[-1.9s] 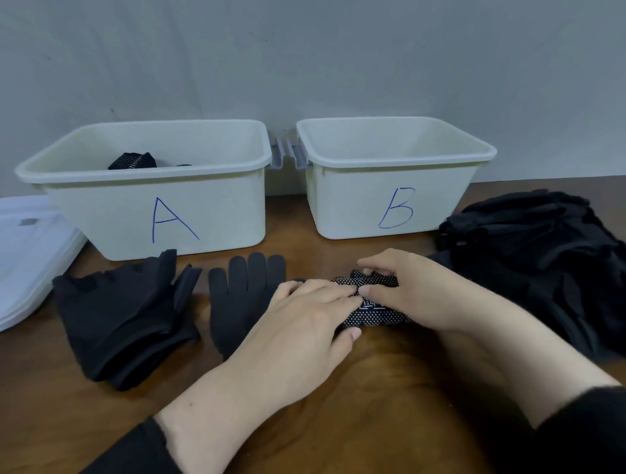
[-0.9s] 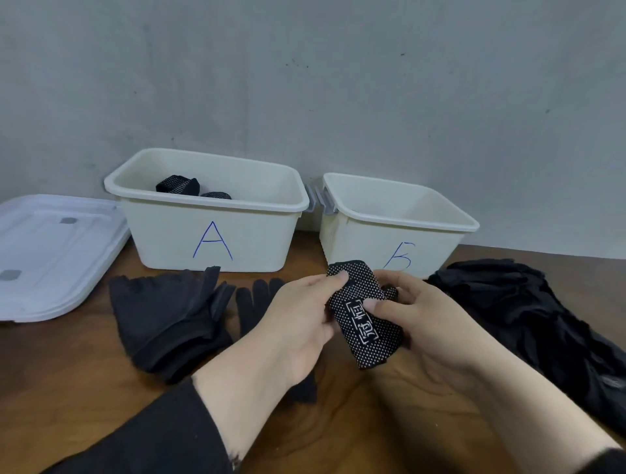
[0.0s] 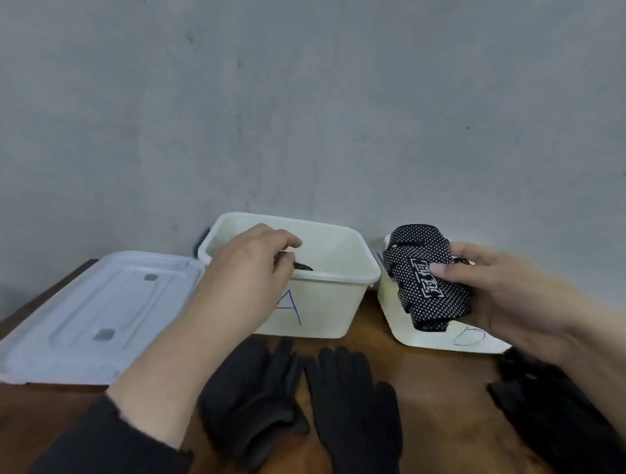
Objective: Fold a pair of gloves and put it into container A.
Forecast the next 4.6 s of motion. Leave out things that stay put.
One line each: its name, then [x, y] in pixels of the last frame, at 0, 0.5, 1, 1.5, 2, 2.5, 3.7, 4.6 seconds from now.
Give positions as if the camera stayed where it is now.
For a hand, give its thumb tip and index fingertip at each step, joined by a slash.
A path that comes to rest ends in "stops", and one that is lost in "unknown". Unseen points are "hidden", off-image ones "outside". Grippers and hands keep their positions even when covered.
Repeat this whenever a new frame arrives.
folded pair of black dotted gloves: [425, 277] [287, 225] [246, 252] [249, 250] stops
black dotted full-finger glove: hidden hidden hidden hidden hidden hidden outside [554, 466]
left hand: [288, 250]/[300, 241] [241, 252]/[235, 227] [237, 252]/[230, 223] [277, 239]/[281, 216] [476, 426]/[482, 407] [500, 423]/[508, 405] [540, 411]/[518, 368] [469, 379]/[483, 389]
right hand: [433, 269]/[416, 256] [293, 224]/[287, 220] [244, 245]/[249, 233] [313, 224]/[306, 220] [485, 439]/[469, 423] [547, 429]/[538, 418] outside/[624, 343] [560, 454]/[536, 422]

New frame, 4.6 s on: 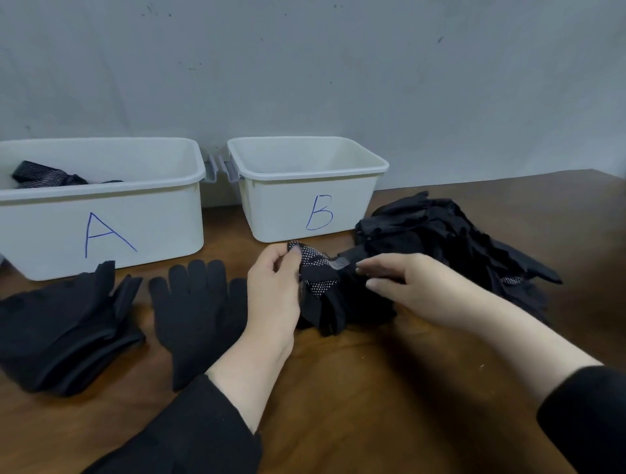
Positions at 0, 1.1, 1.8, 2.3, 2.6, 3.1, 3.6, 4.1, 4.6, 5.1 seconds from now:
black dotted full-finger glove: [198, 315] [198, 315] [198, 315] [198, 315] [198, 315] [203, 299] [234, 257] [312, 245] [310, 236] [300, 304]
black dotted full-finger glove: [333, 288] [320, 278] [309, 265] [290, 216] [261, 315] [272, 329] [272, 329] [272, 329] [272, 329] [284, 322]
left hand: [295, 249]/[308, 254] [291, 239]/[305, 244] [245, 234]/[257, 271] [191, 266]/[199, 299] [185, 263]/[193, 296] [241, 365]/[234, 345] [213, 260]/[220, 266] [195, 277]/[220, 280] [202, 278]/[224, 287] [270, 338]/[278, 309]
right hand: [365, 283]/[354, 268] [381, 257]/[387, 245] [339, 241]/[331, 238] [316, 187]/[300, 178] [286, 354]/[278, 322] [302, 348]/[293, 346] [287, 316]/[277, 289] [310, 201]/[302, 206] [315, 246]/[300, 241] [309, 364]/[298, 348]

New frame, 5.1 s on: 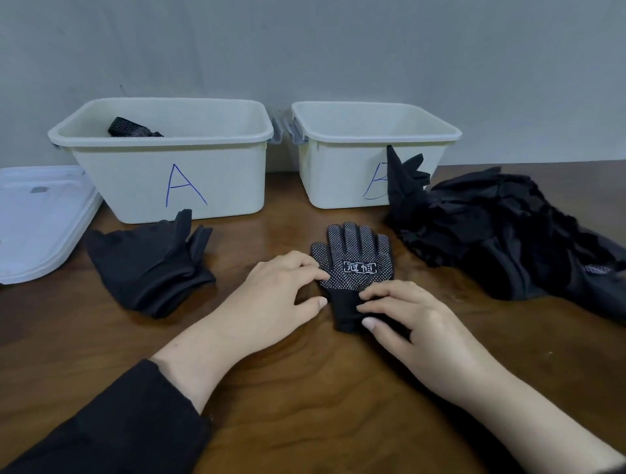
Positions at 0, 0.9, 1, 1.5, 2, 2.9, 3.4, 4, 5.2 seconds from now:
black dotted full-finger glove: [354, 269] [362, 262] [363, 259] [359, 258] [359, 255] [352, 258] [357, 265] [350, 244] [304, 193]
black dotted full-finger glove: [353, 273] [362, 270] [364, 266] [360, 263] [359, 259] [354, 254] [357, 260] [345, 239] [283, 180]
left hand: [327, 294]/[335, 270] [350, 293]/[355, 299] [347, 285]/[357, 281] [342, 282]/[348, 269] [350, 290]/[353, 258] [330, 242]/[328, 226] [339, 262]/[343, 253] [280, 208]/[289, 210] [224, 131]/[237, 140]
right hand: [365, 322]/[354, 307] [371, 316]/[366, 294] [377, 296]/[372, 282] [373, 285]/[367, 273] [373, 291]/[361, 269] [363, 248]/[354, 239] [348, 246]/[342, 247] [353, 231]/[352, 230] [323, 187]/[305, 181]

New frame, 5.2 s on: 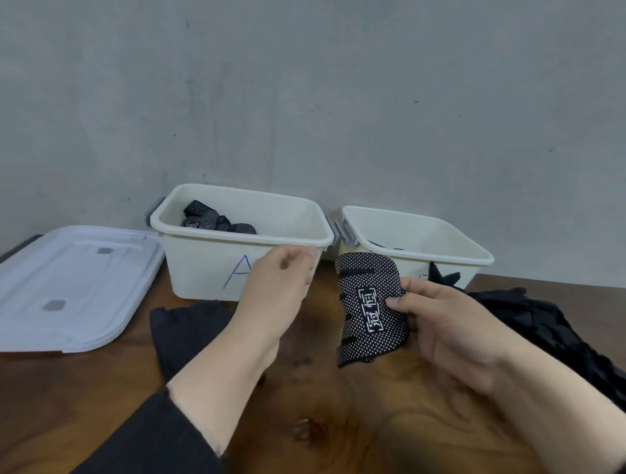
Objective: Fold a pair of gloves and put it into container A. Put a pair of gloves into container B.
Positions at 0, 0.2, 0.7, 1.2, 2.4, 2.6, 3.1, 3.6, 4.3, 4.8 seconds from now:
black dotted full-finger glove: [371, 308] [362, 241] [265, 194] [241, 226] [243, 218] stops
black dotted full-finger glove: [371, 308] [362, 241] [266, 195] [243, 226] hidden hidden hidden hidden hidden hidden
black fingerless glove: [443, 279] [443, 279] [443, 279] [443, 279] [443, 279] [443, 279] [424, 313] [339, 343] [342, 335] [338, 343]
black fingerless glove: [191, 334] [191, 334] [191, 334] [191, 334] [191, 334] [191, 334] [191, 334] [191, 334] [209, 337] [215, 335]
left hand: [310, 245]/[318, 253] [261, 225]/[271, 226] [199, 214]/[206, 210] [199, 213]/[208, 215] [388, 365]/[391, 354] [395, 373]/[395, 359] [385, 348]/[390, 339] [284, 338]/[275, 342] [241, 359]/[238, 356] [235, 350]/[228, 353]
right hand: [388, 305]/[368, 294] [377, 236]/[357, 231] [275, 191]/[272, 187] [249, 226]/[264, 219] [400, 375]/[392, 361] [438, 349]/[439, 328] [441, 326]/[444, 303] [361, 369]/[357, 339] [366, 345]/[356, 339] [315, 399]/[319, 355]

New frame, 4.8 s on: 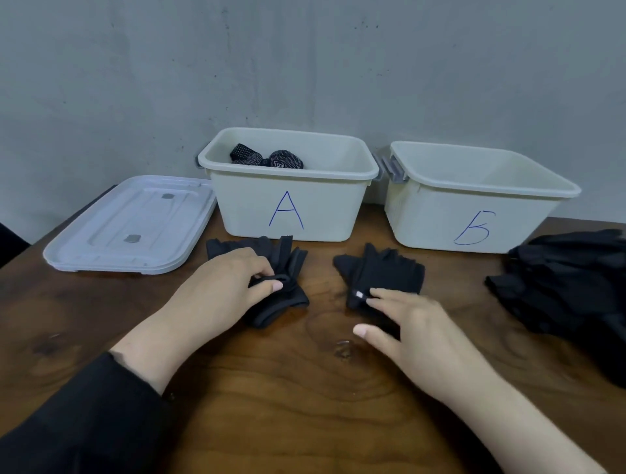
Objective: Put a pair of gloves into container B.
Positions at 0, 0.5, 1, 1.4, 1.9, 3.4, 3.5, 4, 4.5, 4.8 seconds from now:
black fingerless glove: [381, 277] [381, 280] [388, 274] [438, 265] [445, 257] [378, 280] [384, 257] [369, 283] [348, 227] [273, 275]
black fingerless glove: [262, 266] [264, 254] [296, 203] [375, 289] [369, 288] [379, 320] [379, 320] [372, 322] [341, 274] [268, 306]
left hand: [280, 279]/[274, 281] [263, 250]/[265, 259] [275, 216]/[282, 210] [403, 344]/[401, 299] [386, 329]/[391, 300] [360, 287]/[371, 264] [354, 268]/[366, 243] [351, 288]/[347, 287] [230, 229]/[242, 235] [235, 236]/[239, 236]
right hand: [356, 325]/[362, 289] [372, 318]/[368, 284] [423, 281]/[410, 278] [489, 265]/[475, 257] [498, 259]/[485, 250] [416, 273]/[413, 263] [418, 254]/[418, 247] [399, 281]/[415, 277] [377, 220]/[374, 190] [294, 261]/[318, 245]

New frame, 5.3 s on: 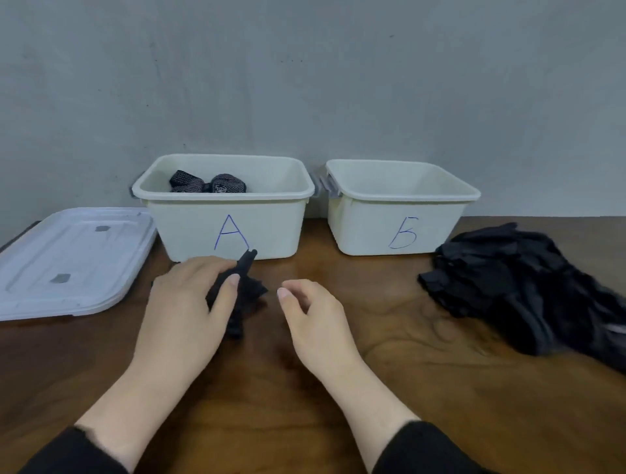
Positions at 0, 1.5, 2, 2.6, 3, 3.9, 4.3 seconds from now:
black fingerless glove: [235, 283] [214, 285] [214, 285] [214, 285] [221, 273] [341, 255] [365, 243]
black fingerless glove: hidden [517, 202] [443, 252] [353, 310] [334, 319] stops
left hand: [231, 278]/[238, 268] [427, 272]/[409, 238] [365, 249]/[376, 239] [326, 339]/[340, 312] [264, 296]/[260, 286] [321, 231]/[341, 232] [276, 270]/[292, 287]
right hand: [283, 288]/[280, 280] [538, 166]/[522, 171] [433, 230]/[429, 235] [349, 340]/[334, 322] [340, 336]/[330, 324] [344, 267]/[331, 244] [384, 231]/[371, 218]

